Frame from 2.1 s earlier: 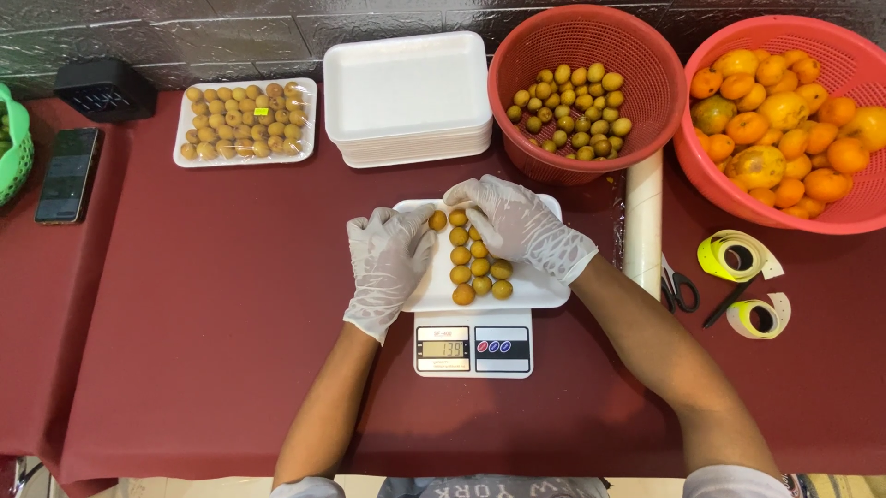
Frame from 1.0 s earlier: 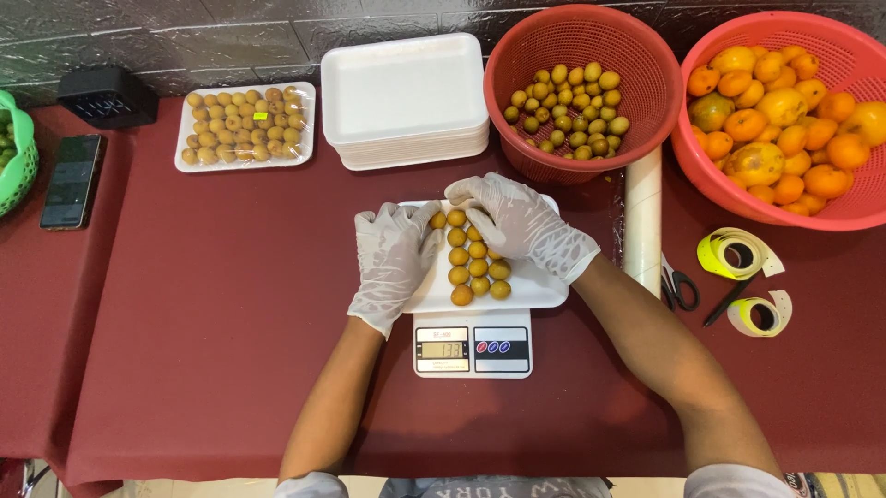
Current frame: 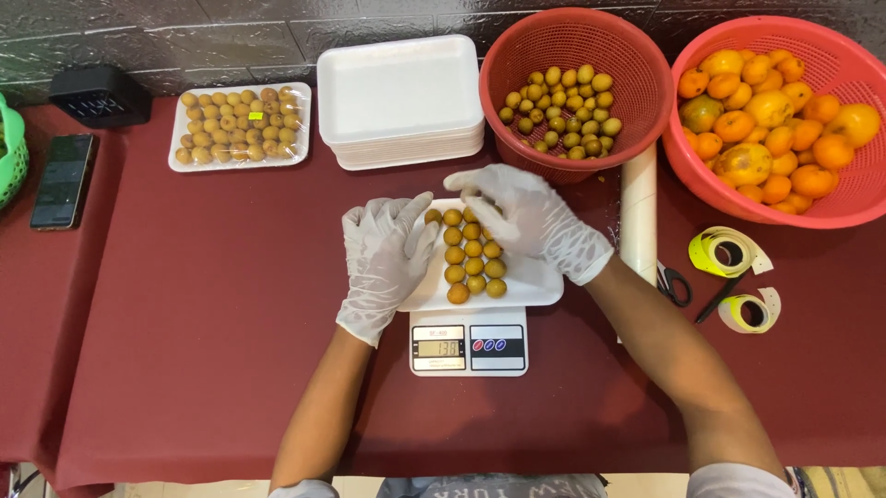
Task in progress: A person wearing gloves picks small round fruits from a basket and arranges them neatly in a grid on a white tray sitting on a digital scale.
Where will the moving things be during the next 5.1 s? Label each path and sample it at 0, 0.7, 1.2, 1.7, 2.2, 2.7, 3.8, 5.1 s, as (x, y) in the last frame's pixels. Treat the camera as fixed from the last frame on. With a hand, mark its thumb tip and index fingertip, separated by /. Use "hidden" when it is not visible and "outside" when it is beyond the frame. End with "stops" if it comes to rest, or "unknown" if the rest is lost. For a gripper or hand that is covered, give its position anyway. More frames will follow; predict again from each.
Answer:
left hand: (433, 233)/(431, 196) (581, 161)/(593, 127) (574, 99)/(582, 91) (566, 123)/(573, 118) (574, 120)/(575, 117) (577, 95)/(601, 68) (394, 198)/(402, 172) (425, 244)/(428, 191)
right hand: (470, 198)/(454, 188) (587, 84)/(594, 89) (583, 90)/(588, 95) (582, 103)/(585, 105) (588, 109)/(589, 110) (587, 113)/(588, 113) (564, 85)/(568, 59) (442, 238)/(444, 222)

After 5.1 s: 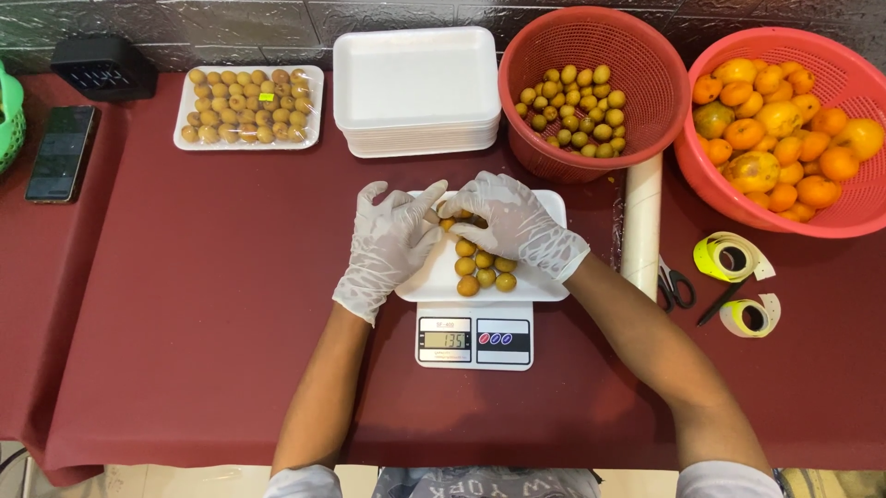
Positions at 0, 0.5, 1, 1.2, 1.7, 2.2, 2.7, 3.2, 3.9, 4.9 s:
left hand: (434, 237)/(441, 183) (433, 241)/(438, 182) (433, 244)/(437, 181) (433, 245)/(437, 181) (436, 249)/(437, 182) (440, 249)/(441, 187) (439, 248)/(445, 193) (441, 252)/(446, 194) (443, 249)/(450, 205) (527, 165)/(546, 120)
right hand: (453, 232)/(456, 215) (450, 233)/(452, 221) (449, 234)/(449, 221) (448, 232)/(448, 220) (456, 220)/(456, 214) (458, 221)/(459, 212) (459, 220)/(459, 212) (461, 217)/(462, 210) (461, 214)/(465, 209) (567, 89)/(548, 90)

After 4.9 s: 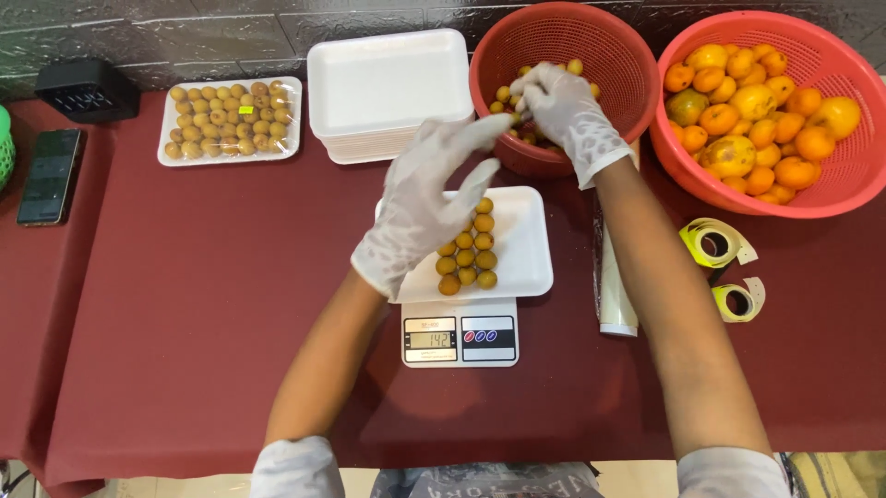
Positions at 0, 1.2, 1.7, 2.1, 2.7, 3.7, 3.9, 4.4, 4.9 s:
small round yellow fruit: hidden hidden hidden hidden hidden (477, 97) (431, 164) (414, 232) (420, 240)
left hand: (487, 160)/(501, 114) (520, 94)/(535, 79) (526, 85)/(534, 82) (528, 89)/(535, 83) (514, 64)/(533, 35) (379, 212)/(378, 175) (380, 229)/(375, 191) (412, 239)/(407, 222) (416, 246)/(415, 233)
right hand: (535, 83)/(516, 85) (578, 159)/(571, 163) (522, 129)/(523, 134) (519, 135)/(525, 138) (528, 95)/(522, 88) (468, 111)/(473, 79) (430, 177)/(433, 146) (416, 231)/(412, 212) (423, 237)/(415, 225)

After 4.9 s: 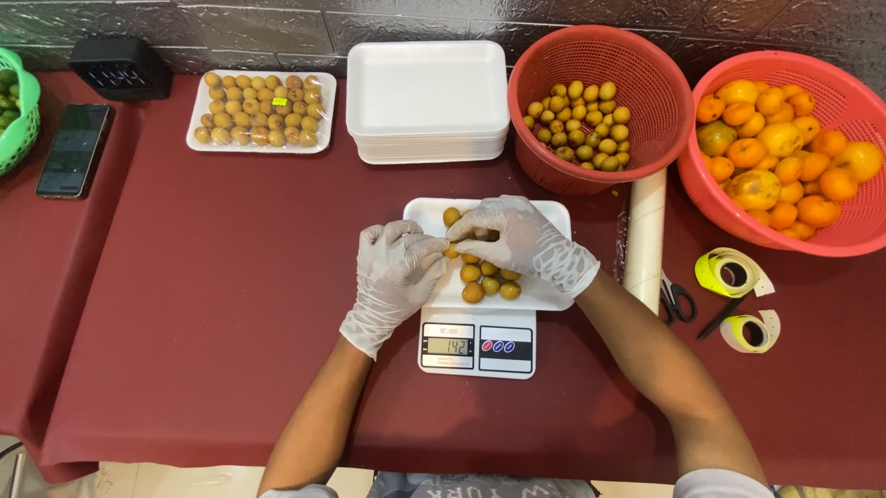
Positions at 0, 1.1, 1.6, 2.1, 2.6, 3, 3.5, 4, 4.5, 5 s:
left hand: (445, 256)/(447, 244) (445, 259)/(443, 250) (443, 260)/(442, 252) (441, 261)/(441, 253) (441, 262)/(442, 252) (442, 262)/(443, 252) (440, 263)/(442, 254) (446, 263)/(445, 247) (460, 249)/(459, 230) (562, 199)/(568, 181)
right hand: (453, 247)/(447, 235) (447, 253)/(445, 247) (448, 256)/(449, 249) (448, 253)/(449, 247) (449, 249)/(451, 241) (449, 248)/(451, 242) (453, 245)/(453, 238) (458, 231)/(456, 223) (614, 89)/(607, 78) (627, 127)/(616, 103)

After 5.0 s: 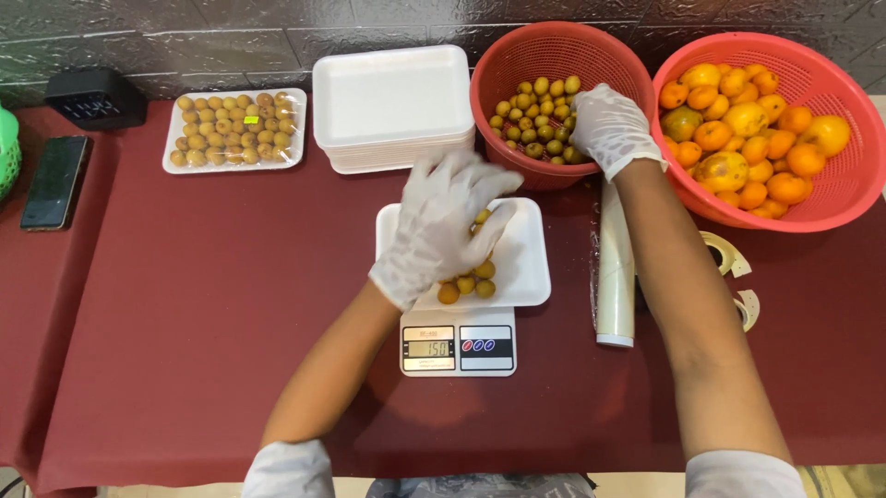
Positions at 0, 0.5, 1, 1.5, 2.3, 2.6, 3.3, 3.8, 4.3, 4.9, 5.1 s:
small round yellow fruit: hidden hidden hidden hidden (577, 92) (577, 91) (578, 89) (575, 87) (574, 72) (423, 256) (423, 267)
left hand: (511, 197)/(516, 178) (585, 111)/(611, 73) (573, 114)/(589, 92) (572, 109)/(586, 88) (556, 107)/(575, 84) (558, 105)/(577, 84) (534, 93)/(550, 59) (383, 227)/(393, 209) (384, 270)/(394, 242) (373, 271)/(387, 234) (377, 273)/(396, 236)
right hand: (590, 119)/(579, 96) (587, 111)/(579, 93) (586, 106)/(579, 94) (589, 101)/(584, 97) (577, 106)/(576, 81) (577, 102)/(573, 80) (572, 99)/(576, 78) (572, 99)/(576, 73) (568, 83)/(575, 59) (428, 260)/(417, 240) (430, 274)/(422, 254)

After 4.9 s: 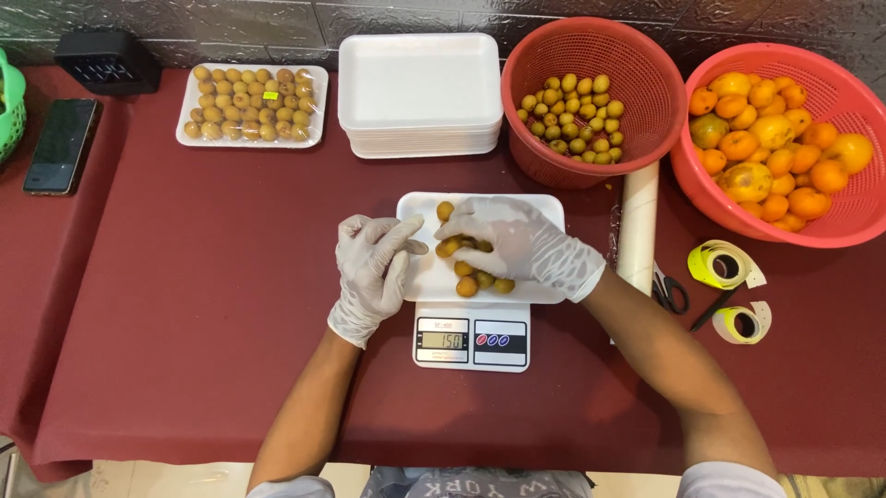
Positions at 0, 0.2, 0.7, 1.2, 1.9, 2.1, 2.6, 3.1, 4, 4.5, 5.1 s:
small round yellow fruit: (450, 245) (446, 256) (444, 263) (444, 265) (444, 266) (443, 266) (445, 265) (445, 265) hidden hidden hidden
left hand: (401, 256)/(417, 220) (406, 259)/(425, 223) (413, 261)/(434, 228) (408, 257)/(427, 224) (404, 259)/(423, 225) (404, 259)/(424, 226) (405, 258)/(425, 226) (397, 245)/(415, 212) (614, 122)/(634, 80) (583, 104)/(608, 82) (582, 99)/(599, 68)
right hand: (451, 249)/(442, 228) (450, 264)/(442, 244) (444, 275)/(442, 252) (437, 280)/(436, 255) (436, 282)/(440, 255) (438, 283)/(441, 255) (442, 273)/(438, 251) (543, 129)/(538, 107) (591, 111)/(598, 104) (587, 127)/(595, 114) (595, 126)/(593, 102)

